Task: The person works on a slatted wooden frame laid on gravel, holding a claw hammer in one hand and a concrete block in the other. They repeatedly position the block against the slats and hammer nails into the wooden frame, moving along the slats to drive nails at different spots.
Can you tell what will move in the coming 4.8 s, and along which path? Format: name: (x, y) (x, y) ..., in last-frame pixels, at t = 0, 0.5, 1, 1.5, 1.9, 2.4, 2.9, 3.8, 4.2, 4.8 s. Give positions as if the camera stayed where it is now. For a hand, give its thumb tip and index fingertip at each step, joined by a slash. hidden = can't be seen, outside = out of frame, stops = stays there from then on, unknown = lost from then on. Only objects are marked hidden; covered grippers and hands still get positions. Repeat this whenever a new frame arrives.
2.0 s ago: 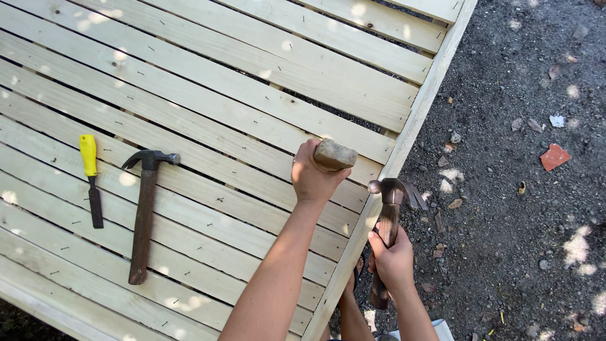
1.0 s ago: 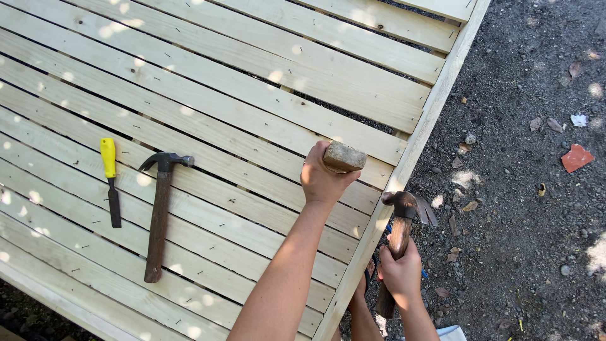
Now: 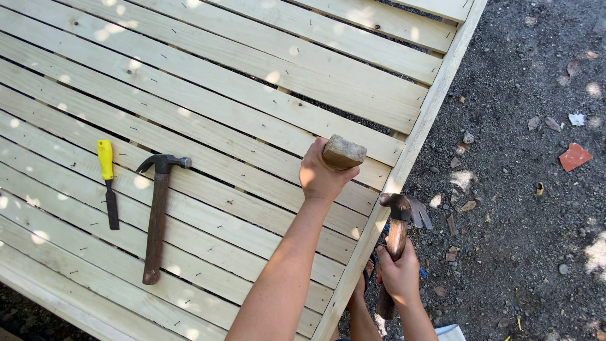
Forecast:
claw hammer with wooden handle: (397, 241) (397, 240) (398, 241) (398, 241) (400, 240) (402, 242) (402, 241) (403, 240) (401, 242) (400, 253)
right hand: (379, 246)/(386, 245) (381, 247)/(388, 245) (382, 247)/(390, 245) (382, 248)/(390, 245) (384, 248)/(392, 243) (385, 248)/(392, 245) (385, 247)/(391, 243) (386, 246)/(392, 241) (383, 248)/(389, 242) (380, 259)/(388, 250)

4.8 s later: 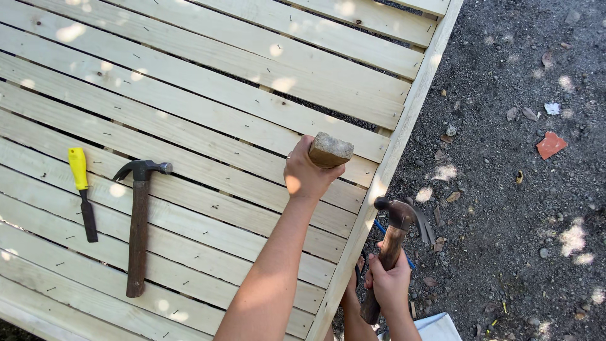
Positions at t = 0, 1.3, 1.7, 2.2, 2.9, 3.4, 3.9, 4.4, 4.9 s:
wedge-shaped wooden block: (330, 151) (338, 151) (335, 151) (332, 149) (335, 148) (342, 149) (327, 171) (338, 169) (335, 177)
claw hammer with wooden handle: (390, 248) (362, 243) (368, 245) (370, 244) (358, 248) (359, 262) (366, 267) stops
left hand: (344, 164)/(321, 146) (350, 165)/(325, 147) (347, 165)/(323, 147) (344, 163)/(321, 146) (347, 162)/(324, 144) (352, 166)/(328, 147) (345, 179)/(315, 161) (351, 177)/(322, 162) (350, 181)/(320, 166)
right hand: (370, 255)/(378, 246) (345, 248)/(352, 244) (351, 250)/(359, 244) (351, 248)/(359, 242) (337, 242)/(348, 241) (337, 258)/(350, 255) (346, 266)/(357, 263) (343, 258)/(352, 256) (344, 263)/(354, 259)

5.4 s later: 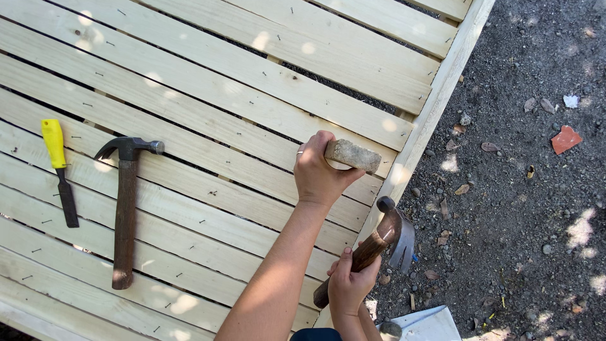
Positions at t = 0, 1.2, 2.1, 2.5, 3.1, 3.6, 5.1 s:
wedge-shaped wooden block: (352, 155) (357, 152) (353, 150) (355, 149) (301, 183) (322, 168) (352, 129)
claw hammer with wooden handle: (368, 250) (377, 252) (360, 227) (365, 224) (366, 219) (403, 214) (397, 212)
left hand: (367, 164)/(335, 145) (368, 165)/(338, 142) (366, 165)/(336, 139) (366, 160)/(337, 136) (327, 186)/(298, 164) (347, 171)/(319, 147) (376, 137)/(349, 126)
right hand: (348, 249)/(360, 243) (354, 238)/(370, 233) (344, 229)/(351, 230) (346, 228)/(354, 228) (350, 221)/(350, 225) (386, 225)/(389, 218) (381, 222)/(386, 212)

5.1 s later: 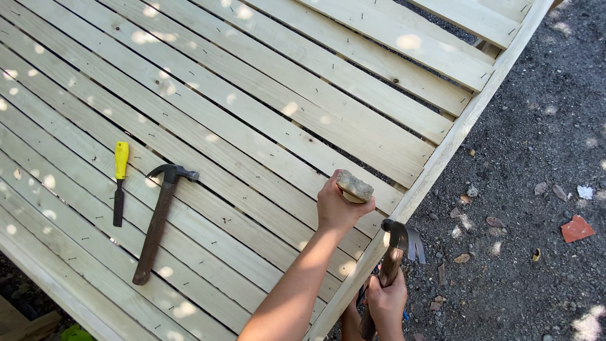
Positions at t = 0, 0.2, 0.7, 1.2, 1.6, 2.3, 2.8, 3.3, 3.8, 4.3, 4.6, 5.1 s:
wedge-shaped wooden block: (354, 188) (354, 187) (356, 188) (357, 187) (348, 186) (351, 187) (361, 184) (372, 182) (341, 199) stops
claw hammer with wooden handle: (389, 267) (387, 265) (396, 264) (403, 266) (406, 270) (366, 265) (372, 260) (376, 260) (374, 280) (370, 275) (387, 278) (361, 277)
left hand: (373, 198)/(352, 184) (374, 198)/(353, 183) (375, 198)/(354, 183) (375, 198)/(355, 183) (370, 197)/(351, 184) (372, 200)/(351, 182) (379, 198)/(357, 180) (388, 197)/(363, 175) (368, 209)/(346, 186) stops
right hand: (373, 274)/(379, 265) (370, 270)/(375, 260) (377, 270)/(383, 262) (384, 271)/(392, 265) (385, 273)/(394, 268) (349, 269)/(357, 265) (356, 261)/(365, 258) (359, 262)/(372, 254) (352, 276)/(363, 276) (352, 271)/(364, 267) (366, 274)/(377, 271) (343, 277)/(352, 277)

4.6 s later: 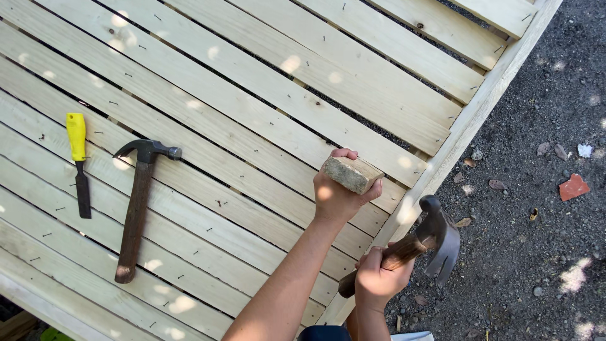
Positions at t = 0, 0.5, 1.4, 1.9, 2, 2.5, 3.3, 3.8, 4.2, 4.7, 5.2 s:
wedge-shaped wooden block: (352, 174) (351, 172) (329, 195) (324, 205) (320, 207) (336, 211) (350, 203) (353, 195) (359, 181) (362, 171) (350, 161)
claw hammer with wooden handle: (400, 252) (368, 251) (366, 249) (363, 249) (363, 249) (379, 261) (380, 239) (384, 239) (421, 242) (392, 254) (378, 231)
left hand: (383, 184)/(358, 158) (383, 181)/(357, 156) (362, 206)/(337, 177) (353, 213)/(329, 186) (352, 216)/(327, 189) (363, 215)/(339, 192) (372, 209)/(346, 186) (377, 207)/(349, 182) (378, 197)/(354, 179) (386, 191)/(357, 168) (375, 185)/(348, 161)
right hand: (376, 249)/(388, 245) (350, 252)/(358, 252) (348, 248)/(356, 247) (346, 249)/(352, 248) (346, 249)/(352, 248) (360, 266)/(368, 258) (364, 240)/(375, 237) (366, 238)/(377, 235) (393, 241)/(405, 235) (370, 246)/(384, 240) (358, 231)/(369, 231)

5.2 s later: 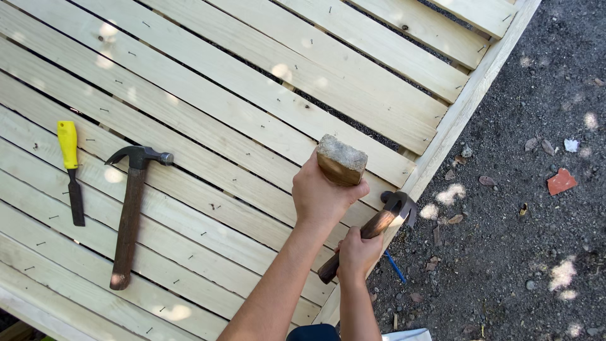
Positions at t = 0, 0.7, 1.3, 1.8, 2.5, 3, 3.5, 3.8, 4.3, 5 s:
wedge-shaped wooden block: (341, 161) (327, 162) (339, 163) (332, 154) (325, 161) (329, 162) (299, 162) (313, 154) (362, 152) (321, 177)
claw hammer with wooden handle: (371, 229) (399, 239) (378, 229) (411, 235) (366, 231) (381, 225) (425, 211) stops
left hand: (365, 184)/(339, 161) (355, 180)/(329, 161) (361, 182)/(338, 159) (356, 172)/(334, 153) (353, 174)/(332, 160) (355, 177)/(331, 159) (329, 170)/(300, 154) (346, 158)/(321, 141) (391, 161)/(365, 140) (348, 185)/(326, 163)
right hand: (352, 230)/(362, 229) (370, 235)/(379, 235) (359, 229)/(365, 228) (379, 224)/(387, 228) (348, 230)/(350, 233) (362, 224)/(363, 229) (406, 217)/(407, 215) (402, 221)/(406, 217) (408, 229)/(412, 222) (408, 224)/(410, 220)

